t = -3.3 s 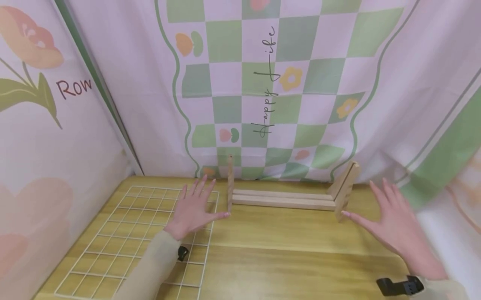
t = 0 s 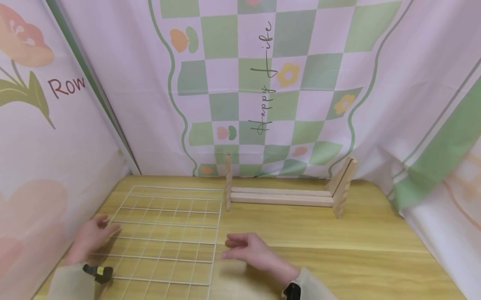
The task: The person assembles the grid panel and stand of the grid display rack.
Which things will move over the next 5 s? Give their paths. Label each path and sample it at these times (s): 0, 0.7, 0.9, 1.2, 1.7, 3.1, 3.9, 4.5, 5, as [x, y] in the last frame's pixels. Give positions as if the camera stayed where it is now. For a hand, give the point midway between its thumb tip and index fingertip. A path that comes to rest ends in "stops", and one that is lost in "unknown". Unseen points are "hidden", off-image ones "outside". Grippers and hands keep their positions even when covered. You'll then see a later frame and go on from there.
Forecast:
white wire grid panel: [159, 234] [162, 234] [160, 234] [163, 232] [159, 229] [161, 199] [156, 191] [154, 192] [159, 189]
left hand: [122, 218] [121, 228] [117, 230] [119, 231] [116, 222] [108, 189] [100, 183] [89, 180] [124, 169]
right hand: [235, 245] [235, 242] [232, 242] [226, 240] [227, 230] [232, 214] stops

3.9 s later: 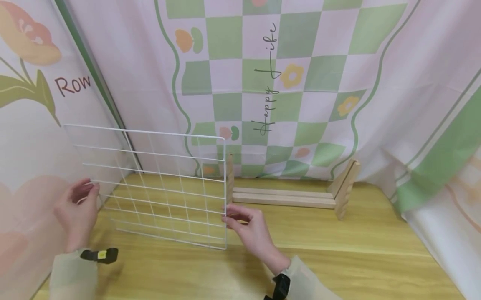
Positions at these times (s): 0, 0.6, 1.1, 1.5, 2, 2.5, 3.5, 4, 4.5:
left hand: [104, 181] [93, 178] [128, 168] [130, 161] [134, 163] [134, 166] [131, 166] stops
right hand: [232, 214] [232, 214] [232, 213] [232, 213] [232, 213] [233, 215] [273, 201] [300, 188] [330, 180]

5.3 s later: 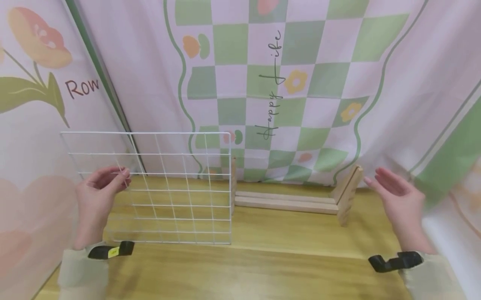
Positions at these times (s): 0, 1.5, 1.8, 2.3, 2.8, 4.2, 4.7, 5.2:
wooden rack stand: [287, 203] [286, 202] [286, 203] [282, 207] [274, 212] [258, 221] [252, 224] [248, 227]
right hand: [385, 174] [364, 172] [364, 174] [361, 180] [352, 185] [335, 190] [330, 193] [325, 199]

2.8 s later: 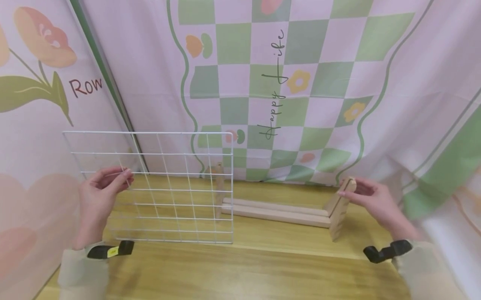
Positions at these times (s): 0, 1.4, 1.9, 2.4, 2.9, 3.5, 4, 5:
white wire grid panel: [163, 190] [161, 193] [161, 193] [164, 193] [172, 195] [187, 185] [199, 177] [231, 169]
wooden rack stand: [276, 212] [260, 220] [254, 224] [249, 227] stops
left hand: [138, 171] [136, 174] [137, 174] [140, 174] [150, 175] [165, 166] [179, 155] [213, 133]
right hand: [355, 186] [337, 191] [333, 193] [328, 199] [326, 202] [324, 207] stops

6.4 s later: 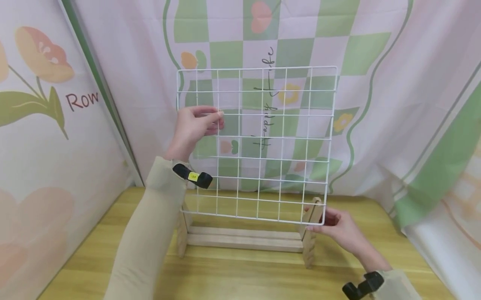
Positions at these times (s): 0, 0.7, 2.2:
white wire grid panel: [250, 148] [248, 140] [247, 129]
left hand: [232, 113] [228, 104] [226, 94]

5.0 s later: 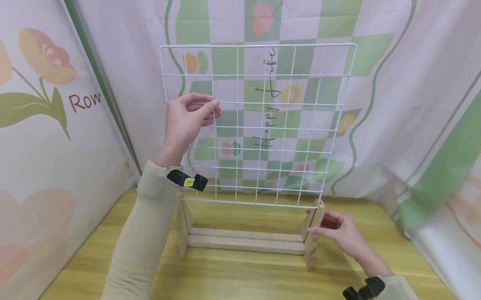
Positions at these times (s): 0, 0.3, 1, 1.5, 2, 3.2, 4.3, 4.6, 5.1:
white wire grid panel: [249, 139] [249, 139] [249, 143] [248, 148] [246, 156] [248, 165] stops
left hand: [227, 101] [227, 101] [225, 106] [224, 112] [222, 122] [224, 133] [223, 133] [214, 132] [175, 144]
right hand: [319, 220] [319, 219] [320, 220] [320, 219] [320, 218] [319, 218] [339, 152] [339, 154] [339, 156]

